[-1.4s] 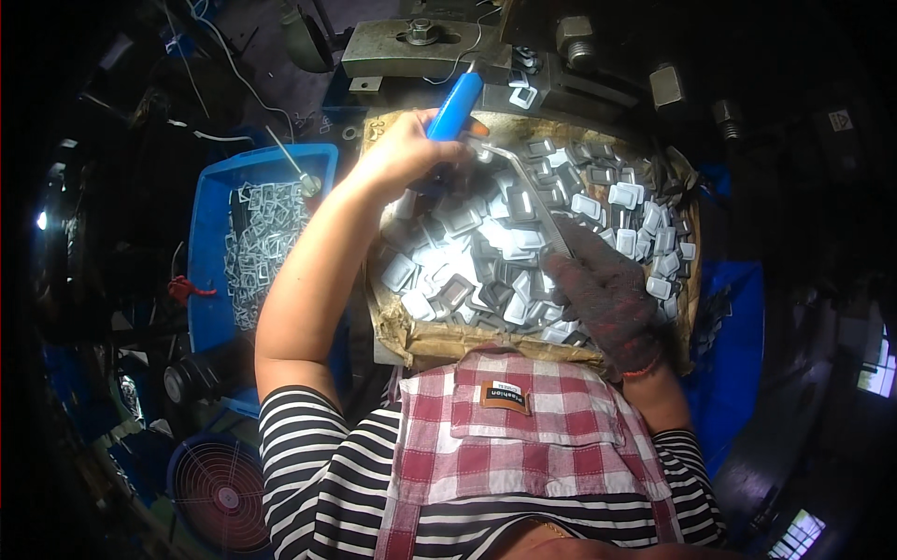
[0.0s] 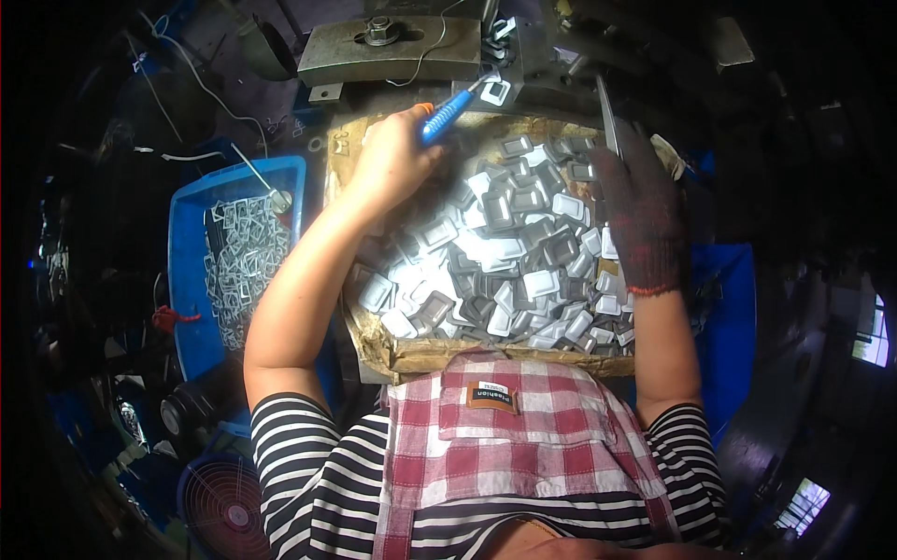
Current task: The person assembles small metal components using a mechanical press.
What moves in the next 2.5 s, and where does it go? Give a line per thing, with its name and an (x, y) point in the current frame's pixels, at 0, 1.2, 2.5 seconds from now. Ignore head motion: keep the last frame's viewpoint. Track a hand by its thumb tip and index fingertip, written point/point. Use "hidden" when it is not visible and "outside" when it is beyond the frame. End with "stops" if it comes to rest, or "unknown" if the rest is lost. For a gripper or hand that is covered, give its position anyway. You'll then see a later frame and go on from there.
blue-handled utility knife: (444, 116) (413, 119) (454, 128)
long bent metal tweezers: (608, 123) (521, 204) (609, 118)
left hand: (439, 148)/(433, 115) (456, 147)/(439, 136) (443, 163)/(431, 135)
right hand: (604, 153)/(615, 118) (536, 262)/(532, 231) (595, 144)/(603, 121)

